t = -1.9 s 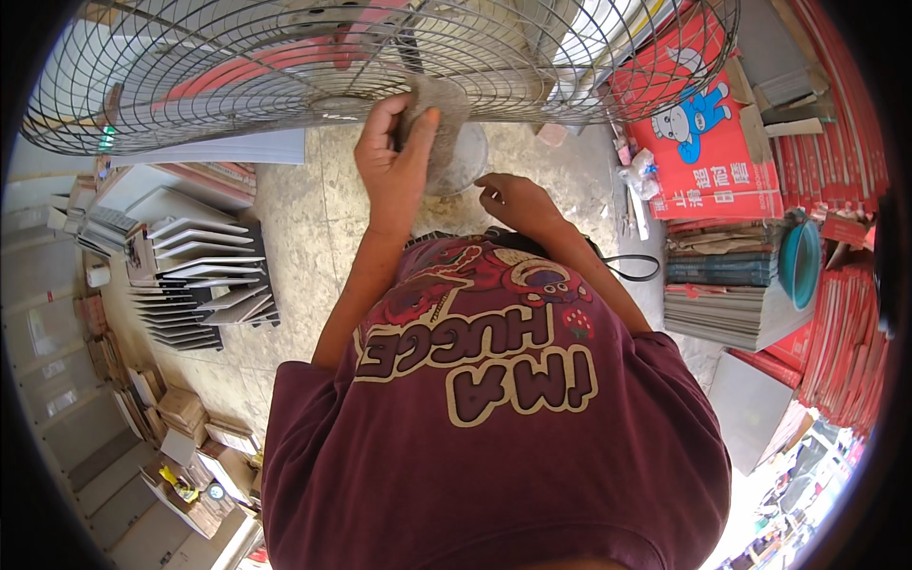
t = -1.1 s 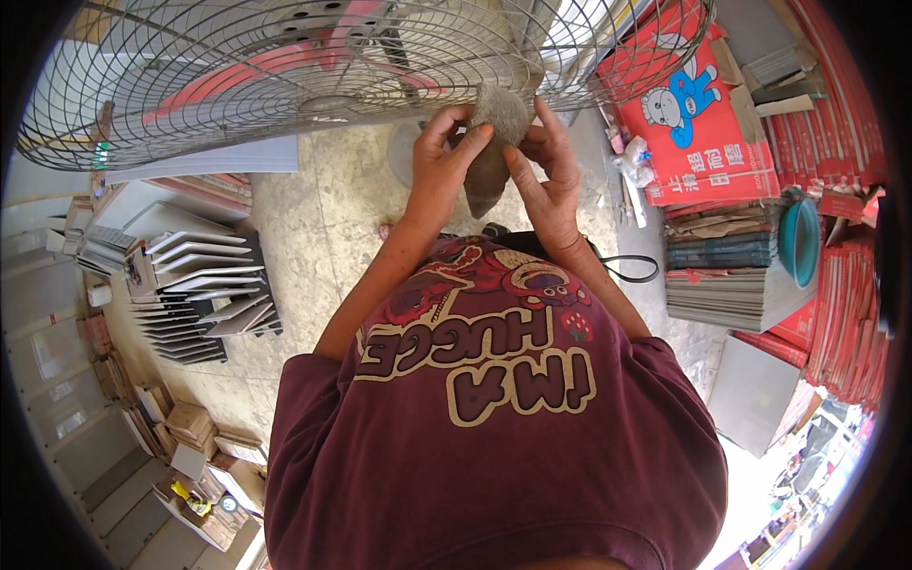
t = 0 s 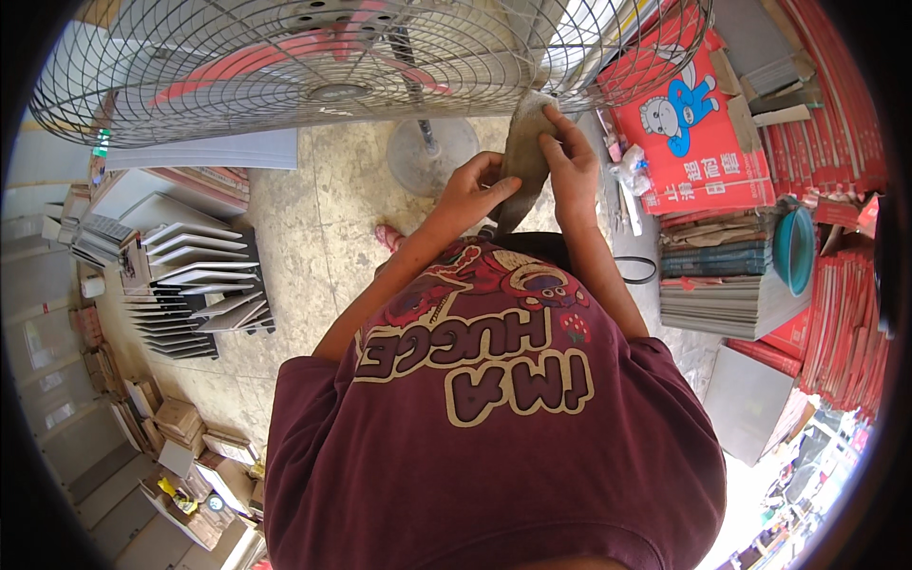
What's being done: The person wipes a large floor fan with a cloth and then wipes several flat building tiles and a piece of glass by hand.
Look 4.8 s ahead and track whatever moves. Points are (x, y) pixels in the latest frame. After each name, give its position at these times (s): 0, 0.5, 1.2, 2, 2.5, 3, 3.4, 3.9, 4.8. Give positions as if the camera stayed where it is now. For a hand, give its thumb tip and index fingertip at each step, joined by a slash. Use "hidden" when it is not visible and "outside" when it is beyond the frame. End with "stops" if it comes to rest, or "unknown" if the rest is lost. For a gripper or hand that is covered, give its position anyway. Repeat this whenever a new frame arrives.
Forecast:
grey-brown cleaning cloth: (526, 157) (519, 122) (541, 153) (502, 113) (476, 127) (439, 133) (402, 144) (376, 140) (325, 145)
left hand: (517, 183)/(513, 167) (519, 186)/(515, 165) (522, 195)/(521, 173) (491, 166)/(487, 144) (468, 152)/(465, 133) (426, 139)/(430, 129) (387, 136)/(397, 125) (361, 129)/(379, 124) (305, 115)/(317, 113)
right hand: (545, 136)/(548, 109) (541, 111)/(541, 80) (567, 127)/(574, 102) (519, 101)/(517, 73) (491, 118)/(482, 93) (451, 118)/(438, 92) (409, 119)/(391, 95) (385, 125)/(377, 100) (404, 145)/(403, 119)

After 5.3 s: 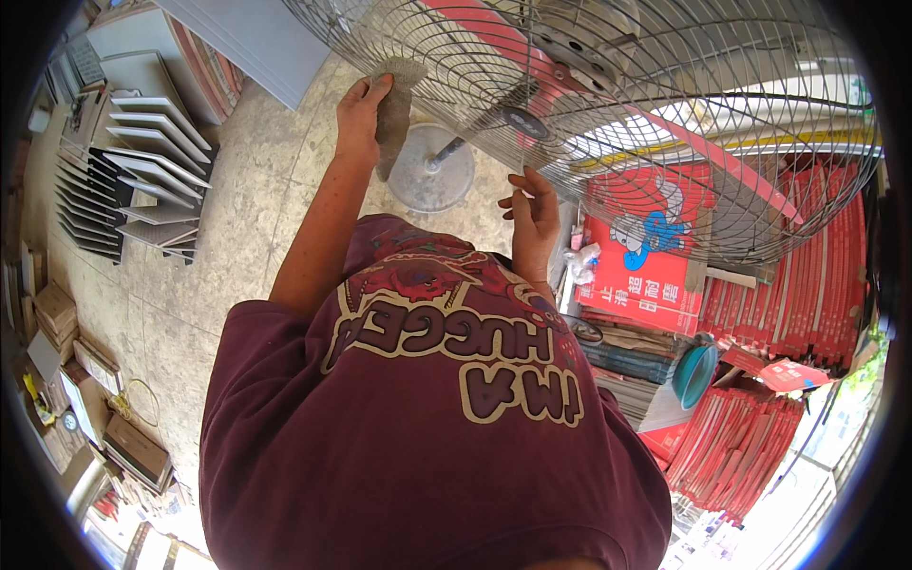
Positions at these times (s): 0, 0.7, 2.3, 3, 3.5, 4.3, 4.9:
grey-brown cleaning cloth: (395, 114) (408, 108) (421, 99) (378, 105) (396, 85) (449, 117) (420, 131)
left hand: (388, 77)/(392, 77) (401, 76)/(406, 78) (419, 63)/(418, 62) (365, 64)/(363, 68) (392, 58)/(382, 52) (457, 103)/(448, 93) (424, 85)/(424, 86)

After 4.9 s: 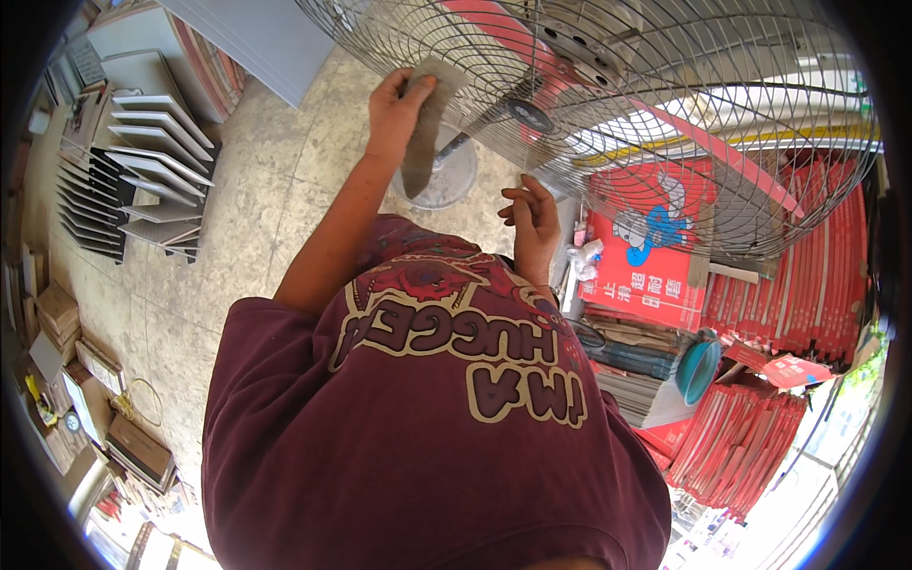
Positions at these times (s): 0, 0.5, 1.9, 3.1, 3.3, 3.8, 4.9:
grey-brown cleaning cloth: (426, 125) (413, 84) (486, 158) (446, 113) (416, 101) (413, 85) (519, 175)
left hand: (430, 79)/(429, 81) (410, 61)/(401, 55) (498, 116)/(501, 118) (448, 68)/(452, 70) (412, 52)/(416, 53) (405, 61)/(405, 64) (504, 212)/(505, 183)
right hand: (521, 201)/(524, 181) (523, 206)/(527, 186) (505, 161)/(514, 130) (519, 181)/(540, 150) (513, 181)/(533, 150) unknown

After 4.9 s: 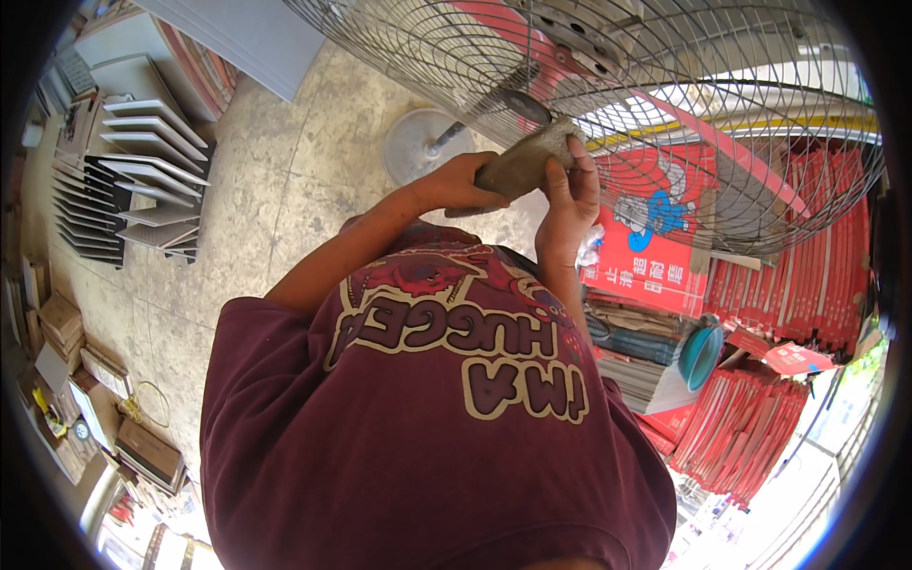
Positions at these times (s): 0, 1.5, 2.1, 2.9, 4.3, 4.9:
grey-brown cleaning cloth: (519, 168) (547, 204) (529, 175) (435, 106) (584, 192) (543, 144)
left hand: (504, 206)/(505, 176) (470, 201)/(474, 189) (462, 142)/(460, 138) (364, 43)/(366, 43) (546, 131)/(537, 117) (468, 72)/(462, 72)
right hand: (554, 165)/(574, 143) (637, 218)/(653, 207) (614, 210)/(625, 199) (524, 148)/(540, 124) (655, 224)/(667, 209) (634, 199)/(649, 194)

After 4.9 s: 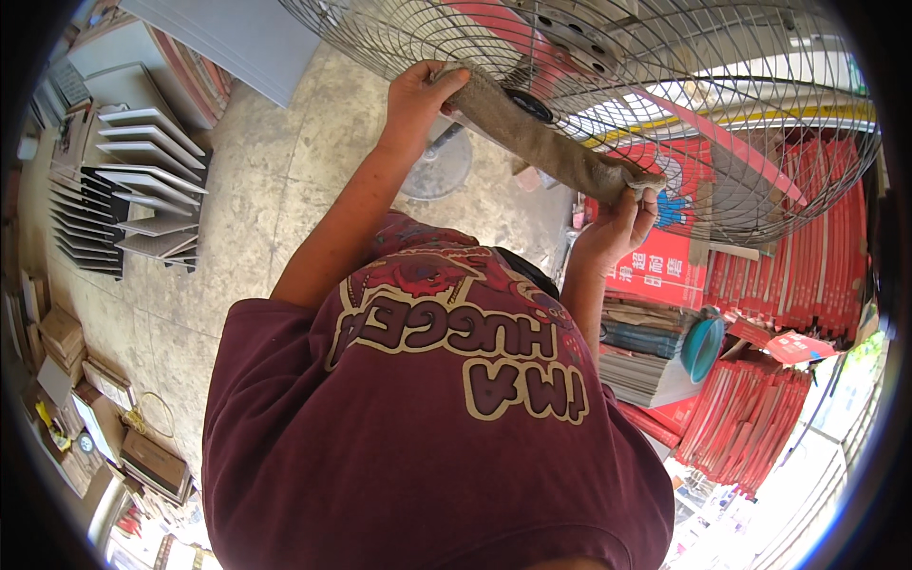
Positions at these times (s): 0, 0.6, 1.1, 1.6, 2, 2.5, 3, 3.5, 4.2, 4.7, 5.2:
grey-brown cleaning cloth: (542, 142) (460, 113) (411, 101) (477, 138) (530, 165) (602, 194) (550, 182) (487, 153) (411, 76) (455, 120) (516, 155)
left hand: (466, 73)/(460, 73) (386, 45)/(384, 50) (365, 46)/(358, 51) (435, 86)/(425, 89) (478, 107)/(467, 108) (567, 155)/(558, 145) (513, 124)/(508, 127) (443, 86)/(440, 90) (356, 24)/(345, 24) (446, 66)/(429, 58) (486, 90)/(470, 82)
right hand: (632, 194)/(647, 188) (545, 152)/(565, 142) (467, 123)/(477, 105) (533, 162)/(543, 149) (590, 192)/(602, 184) (648, 217)/(664, 210) (602, 195)/(616, 189) (543, 169)/(554, 159) (458, 102)/(461, 77) (489, 132)/(496, 107) (558, 167)/(568, 148)

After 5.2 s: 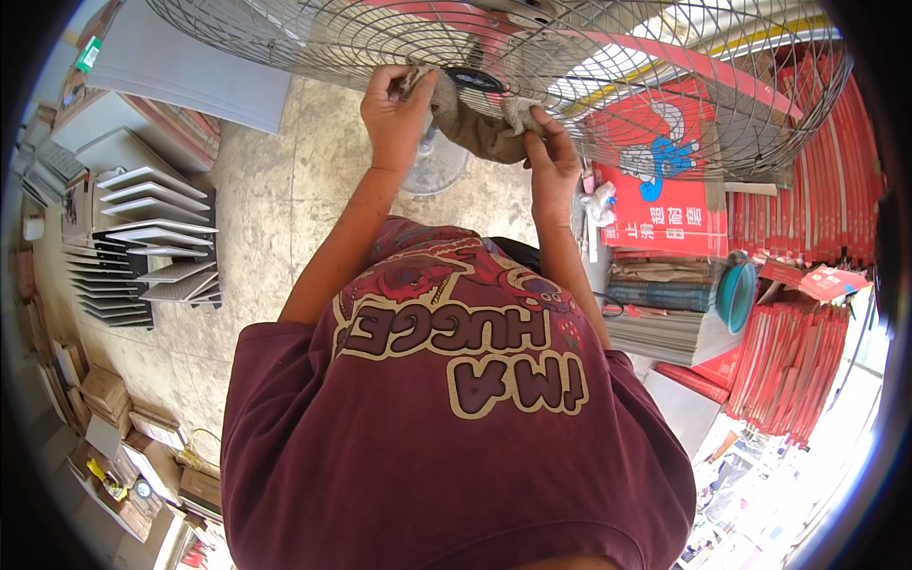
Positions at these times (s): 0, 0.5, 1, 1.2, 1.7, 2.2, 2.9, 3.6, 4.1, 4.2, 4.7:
grey-brown cleaning cloth: (480, 133) (572, 155) (556, 146) (535, 137) (444, 114) (359, 97) (426, 120) (520, 151) (603, 170) (614, 171) (596, 154)
left hand: (432, 76)/(416, 72) (556, 121)/(543, 100) (523, 89)/(509, 79) (488, 74)/(472, 65) (386, 56)/(378, 53) (322, 59)/(315, 62) (403, 89)/(394, 91) (500, 114)/(486, 112) (572, 131)/(558, 124) (592, 137)/(579, 125) (581, 125)/(571, 120)
right hand: (529, 136)/(536, 113) (613, 160)/(630, 140) (610, 145)/(631, 128) (597, 137)/(616, 120) (484, 104)/(496, 77) (388, 94)/(386, 71) (451, 124)/(450, 105) (551, 156)/(558, 137) (635, 175)/(651, 159) (649, 178)/(665, 162) (619, 164)/(631, 152)

